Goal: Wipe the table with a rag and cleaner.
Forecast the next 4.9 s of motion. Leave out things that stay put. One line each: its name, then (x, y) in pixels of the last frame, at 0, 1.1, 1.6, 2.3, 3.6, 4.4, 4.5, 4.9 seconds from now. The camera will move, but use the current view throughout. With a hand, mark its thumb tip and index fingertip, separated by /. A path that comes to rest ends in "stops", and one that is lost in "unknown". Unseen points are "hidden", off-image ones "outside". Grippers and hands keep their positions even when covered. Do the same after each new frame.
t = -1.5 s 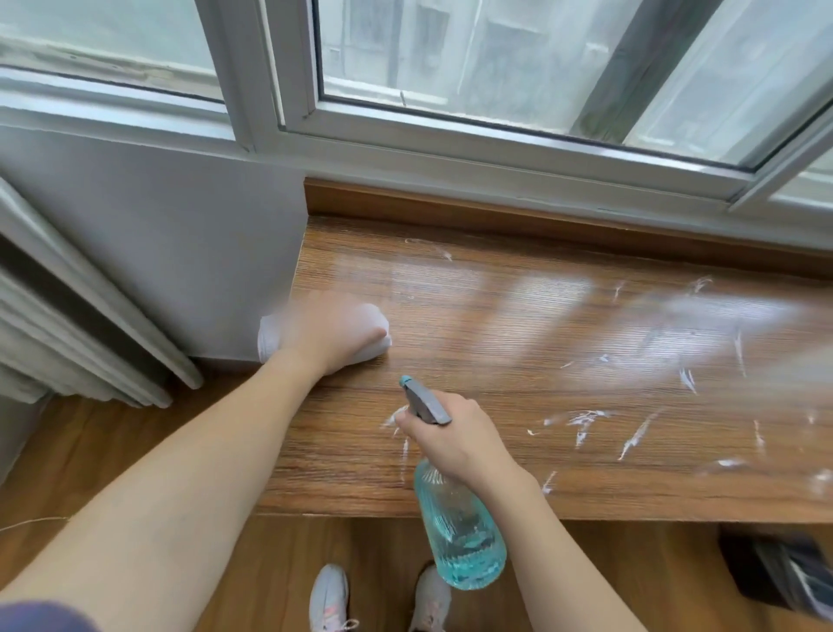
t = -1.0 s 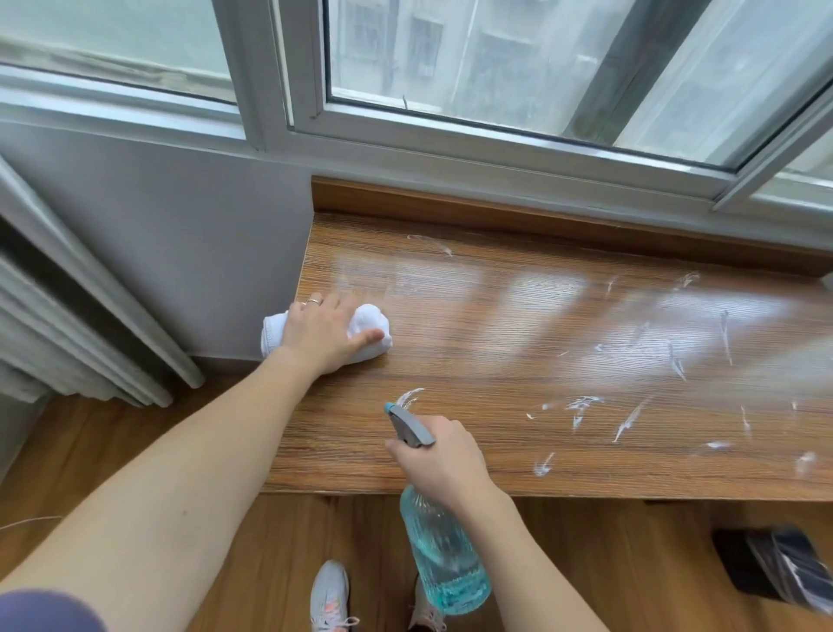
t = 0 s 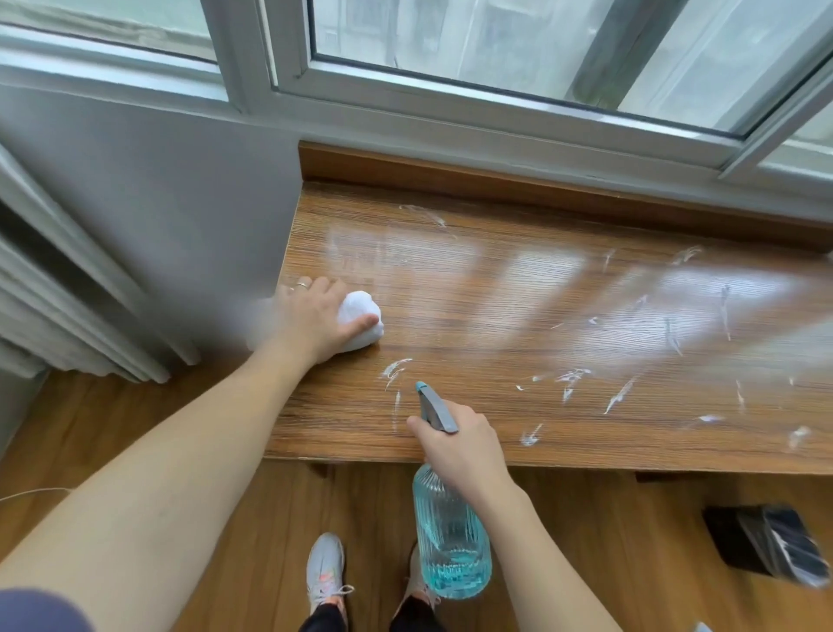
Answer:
rolled white rag: (319, 323) (297, 420) (342, 419) (363, 368) (380, 377) (377, 334) stops
clear teal spray bottle: (448, 506) (450, 535) (464, 482) (486, 473) (510, 398) (484, 339) (481, 336) (471, 328)
left hand: (374, 314)/(338, 294) (362, 409)/(323, 386) (409, 413)/(366, 392) (428, 368)/(385, 349) (437, 370)/(394, 356) (434, 333)/(395, 319) stops
right hand: (411, 410)/(423, 427) (407, 439)/(425, 457) (438, 395)/(451, 418) (458, 382)/(473, 409) (472, 320)/(495, 346) (448, 274)/(461, 291) (436, 272)/(449, 289) (424, 273)/(437, 287)

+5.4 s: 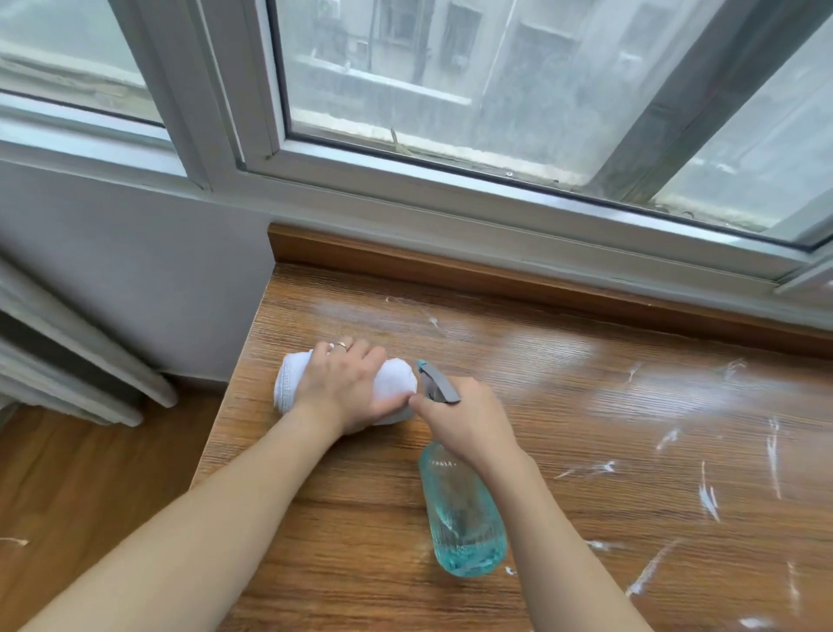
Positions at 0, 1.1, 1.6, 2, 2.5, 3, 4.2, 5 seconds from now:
rolled white rag: (345, 386) (350, 356) (348, 388) (353, 358) (353, 356) (368, 301) (373, 319) (400, 335)
clear teal spray bottle: (457, 482) (467, 446) (469, 432) (466, 408) (462, 394) (484, 413) (508, 421) (517, 411)
left hand: (408, 390)/(368, 368) (409, 356)/(371, 341) (409, 388)/(369, 370) (412, 357)/(373, 343) (411, 356)/(373, 342) (419, 302)/(386, 288) (433, 333)/(391, 312) (465, 346)/(416, 324)
right hand: (414, 393)/(436, 414) (428, 361)/(447, 385) (432, 354)/(446, 376) (421, 335)/(444, 350) (432, 329)/(446, 340) (444, 337)/(468, 355) (464, 342)/(488, 364) (483, 338)/(504, 357)

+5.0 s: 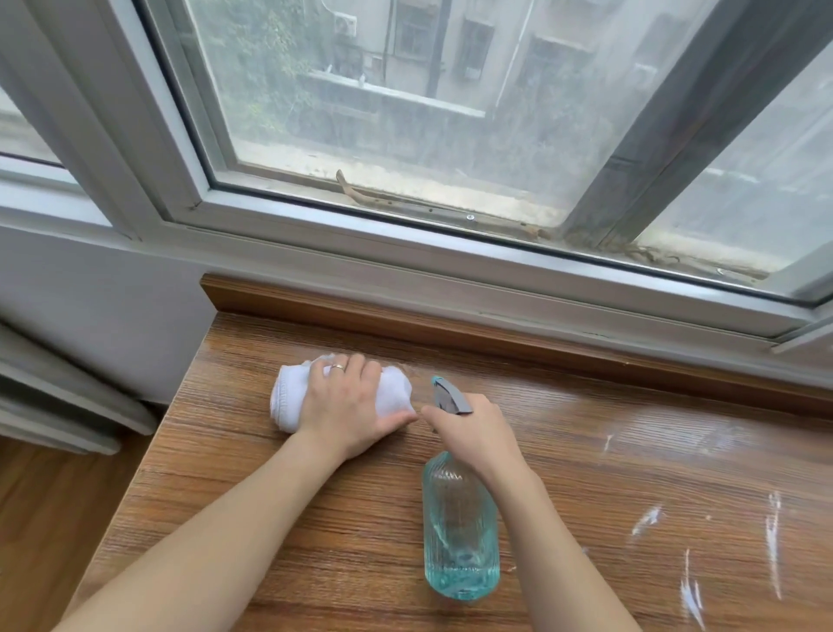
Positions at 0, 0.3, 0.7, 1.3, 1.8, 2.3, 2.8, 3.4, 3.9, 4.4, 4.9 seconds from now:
rolled white rag: (341, 397) (364, 366) (359, 424) (368, 390) (357, 479) (361, 445) (333, 558) (340, 505) outside (354, 582) outside
clear teal spray bottle: (458, 499) (469, 498) (473, 500) (499, 553) (511, 587) outside outside outside outside outside outside
left hand: (412, 411)/(362, 382) (430, 380)/(383, 355) (427, 450)/(384, 411) (439, 403)/(390, 374) (432, 495)/(384, 452) (437, 459)/(382, 415) (417, 581)/(362, 525) (420, 523)/(374, 460) outside/(369, 631) (442, 617)/(391, 533) outside
right hand: (427, 407)/(447, 432) (439, 404)/(456, 431) (445, 403)/(465, 433) (458, 446)/(485, 475) (464, 473)/(486, 509) (476, 543)/(498, 577) (436, 629)/outside outside outside outside outside

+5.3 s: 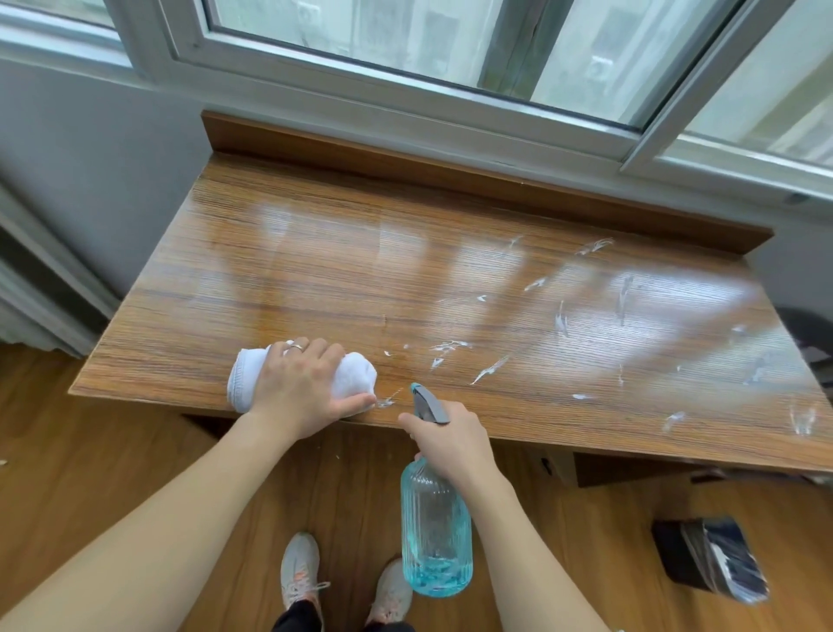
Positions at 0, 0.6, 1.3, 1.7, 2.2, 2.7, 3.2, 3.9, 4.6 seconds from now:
rolled white rag: (302, 381) (305, 385) (374, 320) (370, 361) (372, 329) (375, 282) (374, 275) (381, 241) (381, 230)
clear teal spray bottle: (435, 500) (442, 511) (462, 470) (478, 434) (483, 389) (473, 344) (456, 309) (466, 295) (482, 273)
left hand: (370, 391)/(331, 362) (375, 398)/(333, 369) (439, 332)/(394, 303) (437, 369)/(390, 346) (434, 337)/(391, 315) (434, 292)/(392, 275) (427, 287)/(393, 268) (433, 254)/(396, 239) (431, 238)/(395, 225)
right hand: (403, 410)/(416, 420) (413, 427)/(427, 433) (441, 389)/(450, 404) (449, 361)/(465, 374) (453, 324)/(474, 335) (453, 283)/(472, 292) (439, 255)/(452, 261) (452, 242)/(468, 249) (449, 229)/(473, 228)

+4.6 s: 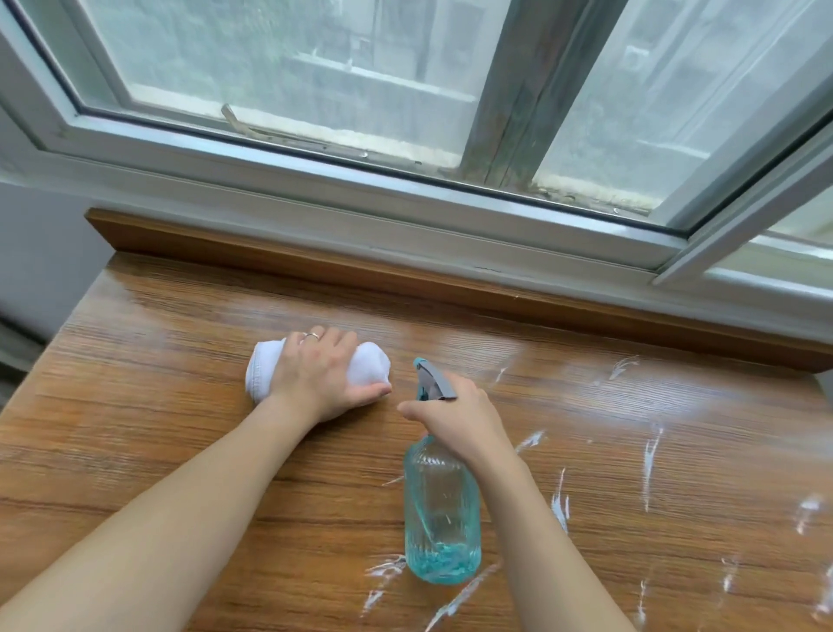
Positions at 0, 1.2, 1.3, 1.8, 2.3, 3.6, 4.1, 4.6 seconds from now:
rolled white rag: (318, 373) (339, 315) (338, 320) (342, 385) (364, 357) (407, 338) (372, 412) (351, 440)
clear teal spray bottle: (440, 482) (446, 460) (449, 458) (477, 467) (477, 464) (484, 526) (496, 600) outside
left hand: (385, 385)/(341, 357) (403, 332)/(364, 304) (403, 338)/(363, 311) (409, 405)/(368, 372) (430, 370)/(387, 346) (471, 354)/(431, 320) (445, 424)/(394, 392) (429, 443)/(375, 400)
right hand: (399, 400)/(432, 404) (411, 375)/(429, 384) (416, 373)/(434, 385) (432, 385)/(451, 397) (441, 386)/(455, 397) (448, 431)/(470, 441) (450, 494)/(480, 509) (433, 559)/(467, 565)

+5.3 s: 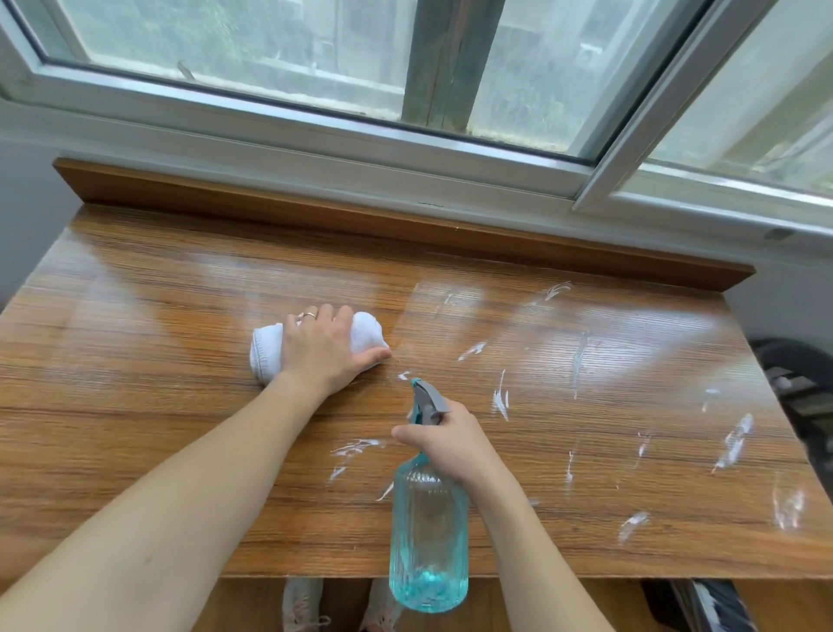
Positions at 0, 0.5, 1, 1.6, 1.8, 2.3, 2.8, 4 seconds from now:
rolled white rag: (318, 348) (349, 338) (349, 374) (341, 392) (332, 421) (331, 374) (288, 401) (311, 450)
clear teal spray bottle: (429, 507) (443, 506) (444, 508) (458, 524) (457, 535) (429, 605) outside outside
left hand: (389, 348)/(339, 324) (416, 347)/(373, 318) (416, 388)/(373, 358) (412, 406)/(370, 370) (403, 433)/(358, 401) (400, 379)/(357, 344) (363, 401)/(320, 365) (389, 463)/(348, 415)
right hand: (390, 426)/(413, 427) (413, 422)/(438, 428) (411, 427)/(437, 431) (422, 444)/(448, 448) (417, 454)/(441, 458) (387, 508)/(413, 512) (338, 558)/(364, 552) (360, 553)/(384, 525)

